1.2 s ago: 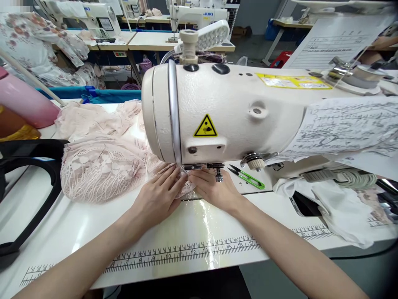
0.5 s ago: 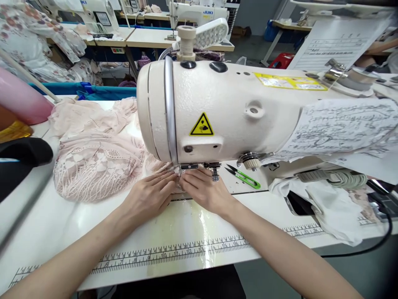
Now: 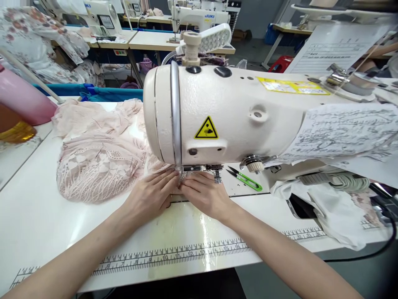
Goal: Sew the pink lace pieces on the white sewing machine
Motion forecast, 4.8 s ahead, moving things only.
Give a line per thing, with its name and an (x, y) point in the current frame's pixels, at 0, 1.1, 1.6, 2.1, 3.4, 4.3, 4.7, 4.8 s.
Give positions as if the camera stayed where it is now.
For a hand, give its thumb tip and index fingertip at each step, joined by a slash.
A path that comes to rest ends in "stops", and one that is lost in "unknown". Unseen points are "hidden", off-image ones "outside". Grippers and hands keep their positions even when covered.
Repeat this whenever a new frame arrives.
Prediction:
pink lace piece: (177, 179) (178, 177) (178, 177) (177, 176) (174, 173) (170, 170) stops
left hand: (171, 189)/(180, 179) (177, 189)/(185, 177) (179, 187)/(185, 176) (174, 187)/(182, 183) (175, 187)/(181, 174) (180, 187)/(186, 174) (177, 188)/(184, 179) (177, 188)/(182, 178)
right hand: (187, 185)/(184, 191) (192, 180)/(188, 183) (194, 179)/(190, 177) (195, 179)/(188, 179) (190, 184)/(183, 189) (196, 178)/(189, 178) (191, 186)/(185, 180) (190, 187)/(183, 180)

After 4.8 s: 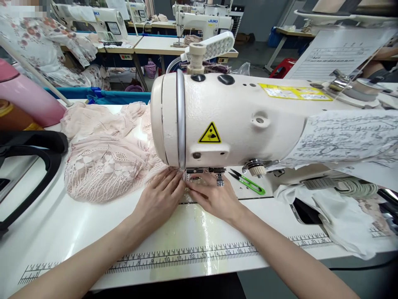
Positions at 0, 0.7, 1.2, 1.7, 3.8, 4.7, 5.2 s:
pink lace piece: (106, 170) (106, 170) (106, 170) (106, 170) (183, 225) (183, 199) (183, 197)
left hand: (179, 190)/(185, 180) (179, 189)/(182, 176) (178, 189)/(182, 175) (178, 189)/(182, 173) (173, 170)/(171, 175) (181, 190)/(188, 176) (177, 190)/(186, 177)
right hand: (192, 189)/(186, 183) (189, 187)/(185, 176) (189, 185)/(186, 175) (188, 185)/(185, 174) (196, 197)/(190, 202) (202, 184)/(190, 184) (204, 185)/(191, 181)

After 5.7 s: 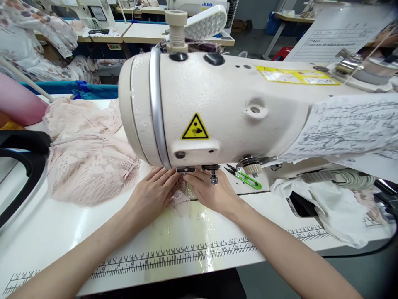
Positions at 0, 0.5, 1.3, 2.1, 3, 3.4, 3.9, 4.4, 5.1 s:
pink lace piece: (176, 194) (175, 194) (167, 195) (169, 185) (169, 186) (170, 187) (172, 186) (173, 185) (170, 184)
left hand: (170, 188)/(180, 172) (169, 191)/(181, 177) (158, 202)/(168, 202) (173, 196)/(169, 199) (163, 192)/(182, 178) (164, 192)/(183, 177) (168, 191)/(183, 175) (172, 187)/(183, 173) (165, 187)/(178, 174)
right hand: (196, 179)/(185, 178) (194, 180)/(184, 180) (188, 196)/(181, 200) (188, 188)/(183, 193) (183, 189)/(177, 194) (188, 184)/(181, 190) (191, 181)/(185, 185) (191, 182)/(184, 180) (186, 183)/(178, 185)

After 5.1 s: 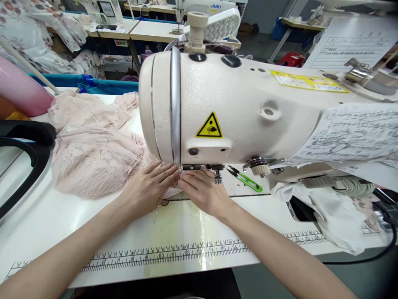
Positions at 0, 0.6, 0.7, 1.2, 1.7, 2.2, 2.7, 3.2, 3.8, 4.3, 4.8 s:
left hand: (168, 184)/(181, 173) (170, 186)/(180, 171) (171, 186)/(181, 171) (175, 185)/(179, 170) (177, 186)/(180, 170) (176, 186)/(184, 172) (172, 184)/(180, 180) (166, 188)/(174, 186) (170, 196)/(172, 199) (174, 200)/(184, 176) (171, 196)/(183, 174)
right hand: (188, 182)/(181, 183) (190, 182)/(183, 185) (191, 182)/(182, 184) (193, 179)/(185, 179) (195, 178)/(187, 176) (193, 176)/(188, 171) (195, 178)/(186, 178) (187, 189)/(183, 191) (181, 200)/(181, 202) (186, 194)/(180, 199) (182, 196)/(177, 199)

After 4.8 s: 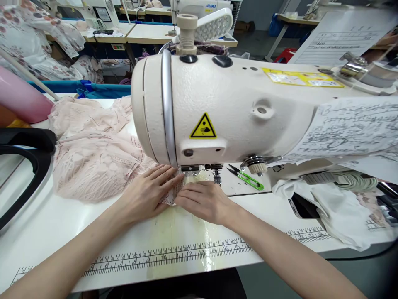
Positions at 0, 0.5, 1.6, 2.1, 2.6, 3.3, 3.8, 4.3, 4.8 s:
pink lace piece: (169, 183) (170, 182) (170, 176) (167, 174) (165, 171) (163, 167) (159, 165) (156, 162) (156, 162)
left hand: (171, 197)/(183, 175) (177, 197)/(185, 174) (177, 188)/(184, 179) (169, 184)/(176, 179) (167, 183)/(177, 175) (172, 183)/(181, 172) (174, 185)/(185, 177) (178, 184)/(180, 171) (179, 183)/(179, 168)
right hand: (182, 197)/(178, 201) (189, 190)/(183, 196) (195, 180)/(189, 186) (187, 185)/(182, 189) unknown

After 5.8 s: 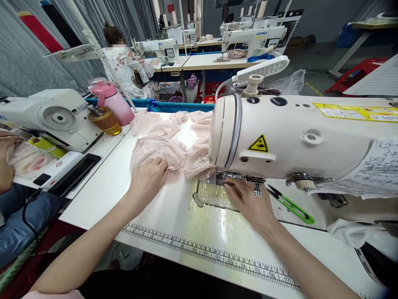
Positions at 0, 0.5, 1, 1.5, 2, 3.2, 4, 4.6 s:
pink lace piece: (159, 158) (159, 161) (184, 183) (214, 210) (211, 220) (207, 210) stops
left hand: (166, 167)/(164, 172) (134, 147)/(135, 145) unknown
right hand: (228, 185)/(227, 181) (229, 185)/(226, 180) (235, 182)/(230, 182) (233, 185)/(225, 181) (222, 200)/(217, 180) (235, 190)/(221, 183) (230, 191)/(223, 179) (235, 191)/(224, 182)

